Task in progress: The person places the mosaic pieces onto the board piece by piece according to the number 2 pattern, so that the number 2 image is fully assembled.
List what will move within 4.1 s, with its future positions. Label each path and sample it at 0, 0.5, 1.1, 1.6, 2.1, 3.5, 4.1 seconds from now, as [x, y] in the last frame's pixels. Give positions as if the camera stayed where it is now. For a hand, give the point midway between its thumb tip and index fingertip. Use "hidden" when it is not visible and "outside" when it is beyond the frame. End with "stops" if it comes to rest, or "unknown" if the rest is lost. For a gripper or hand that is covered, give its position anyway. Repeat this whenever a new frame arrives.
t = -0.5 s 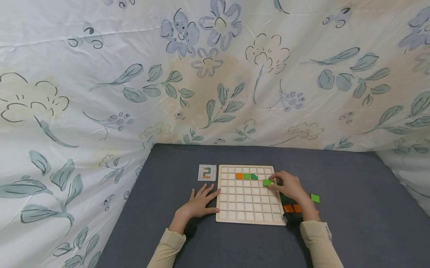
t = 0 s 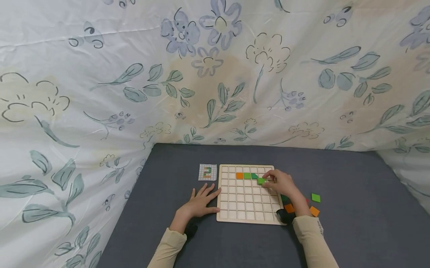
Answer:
right hand: [265, 182] [259, 183] [258, 183] [259, 184] [262, 183] [279, 188] [283, 192]

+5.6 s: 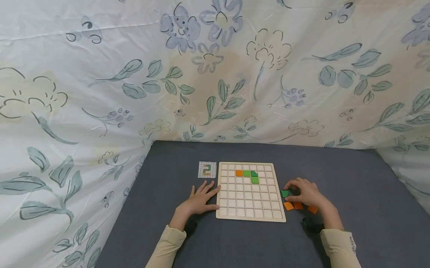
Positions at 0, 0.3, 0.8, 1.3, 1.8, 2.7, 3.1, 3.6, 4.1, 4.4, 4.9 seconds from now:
dark green quarter-circle tile: [286, 194] [285, 193] [284, 194] [284, 192] [280, 190] [266, 188] [262, 187] [257, 187] stops
right hand: [287, 195] [286, 195] [285, 196] [285, 194] [282, 192] [268, 189] [263, 189] [258, 189] stops

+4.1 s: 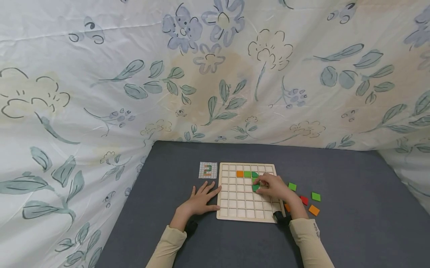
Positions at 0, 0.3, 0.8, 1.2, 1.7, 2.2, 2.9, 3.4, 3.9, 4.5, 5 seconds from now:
right hand: [256, 190] [257, 190] [257, 190] [258, 189] [262, 189] [270, 187] [284, 185] [291, 186] stops

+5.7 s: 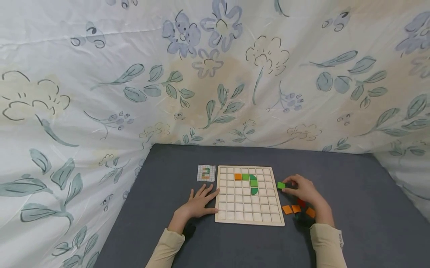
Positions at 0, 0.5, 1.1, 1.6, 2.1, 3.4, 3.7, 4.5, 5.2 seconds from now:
light green square tile: [281, 185] [275, 186] [268, 186] [258, 187] [253, 189] [247, 191] stops
right hand: [284, 188] [279, 189] [271, 188] [261, 190] [255, 192] [249, 194] [249, 193] [256, 193] [264, 193]

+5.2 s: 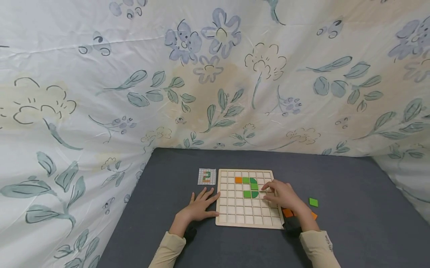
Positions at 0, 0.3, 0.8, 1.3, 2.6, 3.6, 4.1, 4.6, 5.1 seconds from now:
right hand: [264, 195] [268, 196] [274, 198] [281, 199] [301, 203] [302, 205] stops

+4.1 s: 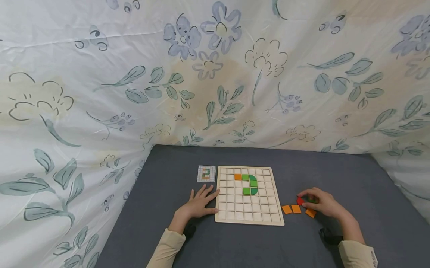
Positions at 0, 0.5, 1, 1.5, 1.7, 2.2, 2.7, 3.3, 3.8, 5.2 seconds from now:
red quarter-circle tile: [300, 201] [299, 200] [299, 199] [299, 198] [297, 196] [289, 194] [282, 193] [272, 190] [266, 189] [247, 188]
right hand: [302, 202] [303, 200] [303, 201] [303, 199] [301, 198] [293, 196] [285, 194] [276, 192] [270, 190] [250, 190]

